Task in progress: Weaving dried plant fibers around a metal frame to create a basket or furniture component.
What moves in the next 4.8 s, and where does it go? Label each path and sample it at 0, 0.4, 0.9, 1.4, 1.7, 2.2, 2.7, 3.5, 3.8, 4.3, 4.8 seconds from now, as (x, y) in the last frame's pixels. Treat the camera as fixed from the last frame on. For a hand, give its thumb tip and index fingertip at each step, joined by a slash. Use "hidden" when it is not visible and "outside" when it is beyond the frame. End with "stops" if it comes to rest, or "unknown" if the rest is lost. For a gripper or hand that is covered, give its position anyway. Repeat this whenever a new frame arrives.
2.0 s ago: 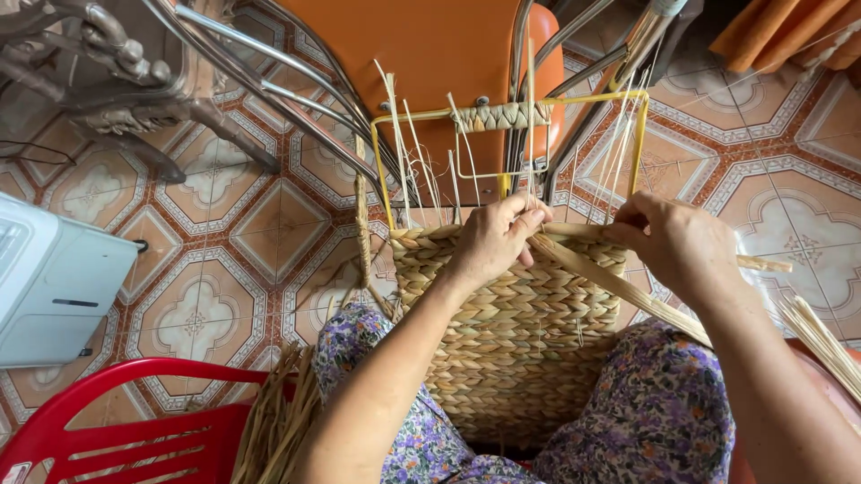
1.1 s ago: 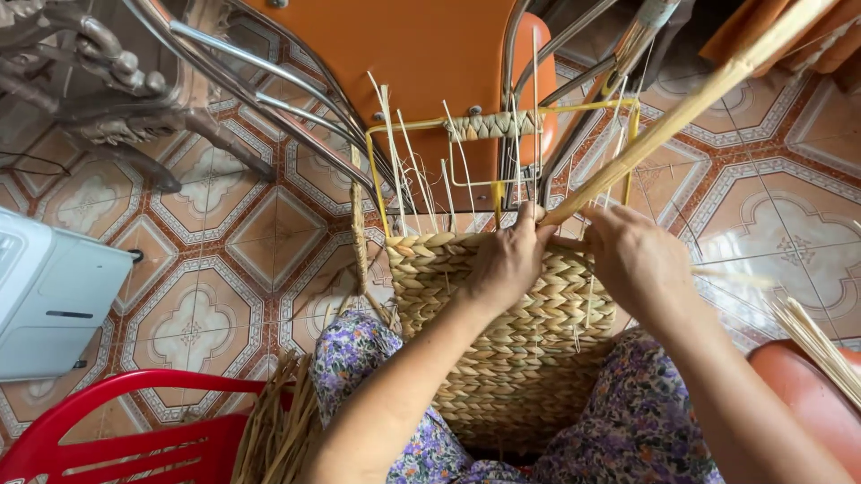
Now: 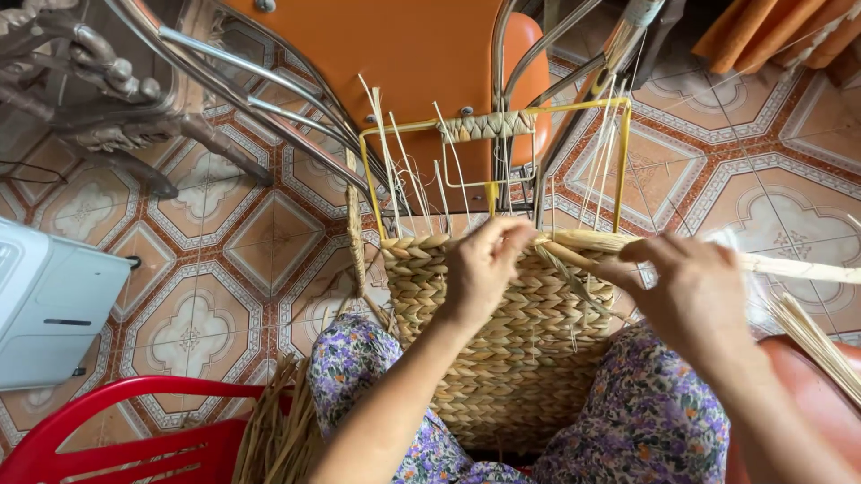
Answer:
long dried fiber strand: (727, 261) (743, 280) (764, 312) (668, 311) (660, 305) (745, 281) (781, 166) (769, 255) (754, 274) (786, 307) (791, 305)
short dried fiber strand: (599, 266) (662, 249) (651, 189) (657, 211) (613, 235) (620, 243) (663, 264) (651, 285) (650, 281) (641, 248) (641, 195)
left hand: (534, 228)/(536, 221) (577, 231)/(578, 228) (570, 225)/(566, 217) (574, 225)/(588, 218) (571, 215)/(575, 209) (592, 247)/(603, 210) (578, 235)/(580, 229) (606, 218)/(608, 210) (585, 212)/(589, 202) (603, 210)/(604, 212) (617, 226)/(601, 226)
right hand: (601, 272)/(626, 252) (626, 247)/(622, 227) (595, 221)/(604, 220) (613, 239)/(631, 212) (624, 239)/(633, 231) (626, 260)/(633, 247) (605, 224)/(608, 212) (665, 240)/(689, 216) (658, 248)/(688, 237) (644, 261)/(641, 235) (644, 211)/(644, 204)

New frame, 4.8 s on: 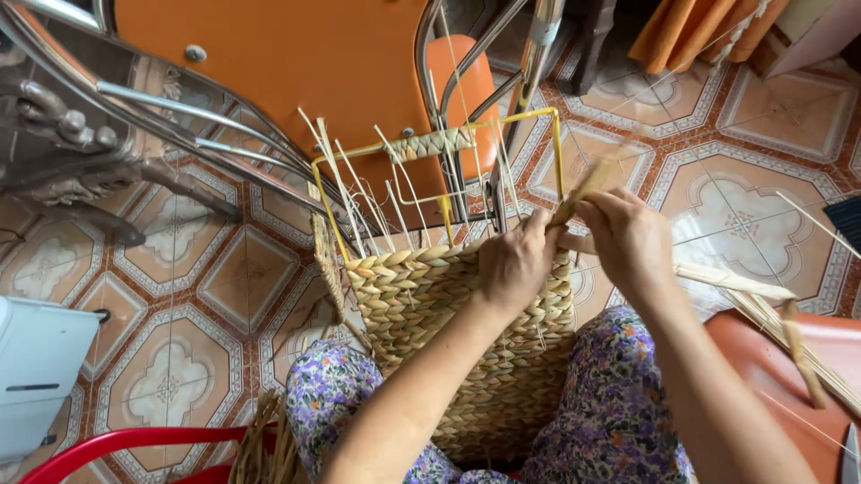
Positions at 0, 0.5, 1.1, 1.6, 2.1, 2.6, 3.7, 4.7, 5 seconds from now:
long dried fiber strand: (727, 278) (708, 305) (696, 309) (719, 316) (576, 206) (560, 216) (510, 347) (525, 358) (520, 358)
short dried fiber strand: (581, 192) (536, 171) (606, 188) (525, 195) (586, 199) (600, 190) (527, 220) (532, 224) (540, 228)
left hand: (562, 224)/(548, 225) (543, 209)/(537, 221) (532, 211)/(531, 199) (550, 205)/(556, 204) (545, 207)/(552, 194) (532, 186)/(528, 187) (504, 294)/(516, 287) (516, 235)/(518, 225) (525, 255)/(512, 222)
right hand: (582, 207)/(582, 201) (560, 205)/(545, 181) (597, 197)/(600, 189) (573, 247)/(572, 228) (562, 208)/(574, 205) (562, 225)/(550, 204) (545, 228)/(545, 204) (552, 227)/(544, 216) (547, 211)/(552, 209)

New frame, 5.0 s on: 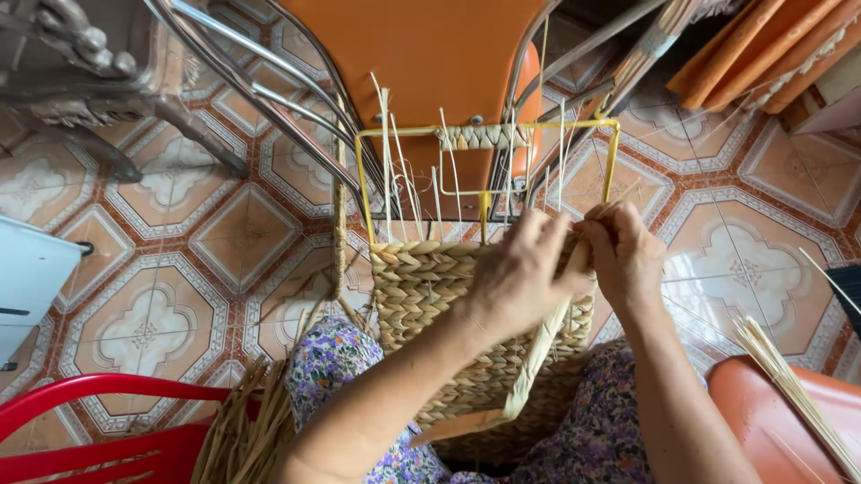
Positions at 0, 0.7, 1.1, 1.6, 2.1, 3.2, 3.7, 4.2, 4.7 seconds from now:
long dried fiber strand: (535, 360) (467, 171) (571, 86) (440, 207) (421, 244) (456, 303) (471, 330) (460, 346) (506, 240)
short dried fiber strand: (576, 235) hidden hidden (548, 258) hidden hidden hidden hidden hidden
left hand: (562, 259)/(554, 224) (576, 242)/(564, 232) (565, 220)/(556, 216) (529, 229)/(519, 184) (563, 250)/(522, 232) (541, 215)/(538, 216) (530, 237)/(518, 224) (528, 267)/(516, 222) (499, 242)/(500, 239)
right hand: (590, 219)/(596, 217) (571, 232)/(571, 217) (586, 220)/(583, 212) (563, 228)/(562, 211) (566, 215)/(571, 213) (565, 214)/(567, 210) (546, 231)/(548, 220) (547, 221)/(555, 218) (535, 247)/(528, 223)

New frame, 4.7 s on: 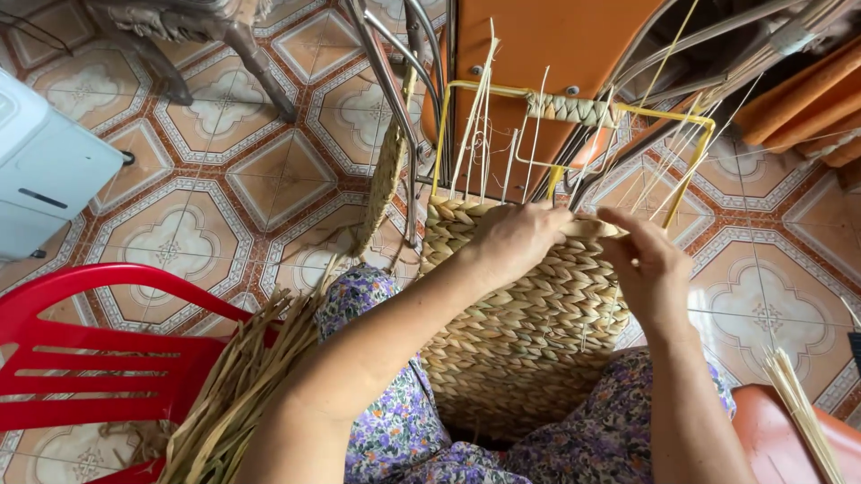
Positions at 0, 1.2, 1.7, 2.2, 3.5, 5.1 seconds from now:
woven basket on yellow metal frame: (527, 285) (541, 281) (530, 269) (531, 266) (528, 270) (517, 260)
long dried fiber strand: (572, 229) (569, 254) (559, 254) (563, 268) (560, 273) (525, 230)
metal scissors: hidden outside (592, 345) (604, 337) (612, 328) hidden
left hand: (567, 227)/(567, 225) (539, 264)/(529, 273) (543, 266)/(531, 273) (548, 276)/(538, 276) (545, 284)/(534, 295) (534, 202)/(547, 188)
right hand: (609, 238)/(608, 212) outside (579, 337)/(594, 297) (593, 325)/(604, 285) (602, 314)/(614, 279) unknown

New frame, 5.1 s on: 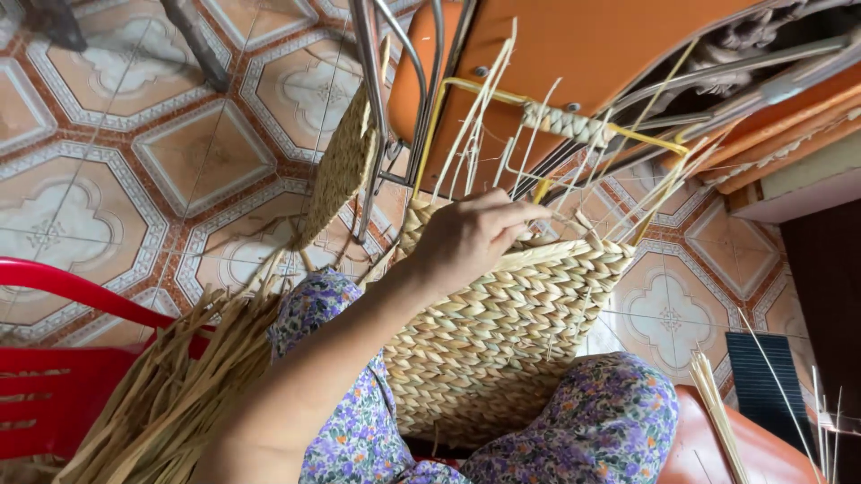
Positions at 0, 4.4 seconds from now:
woven basket on yellow metal frame: (509, 289) (485, 289)
long dried fiber strand: (518, 258) (461, 315)
left hand: (530, 228)/(544, 215) (189, 342)/(187, 329)

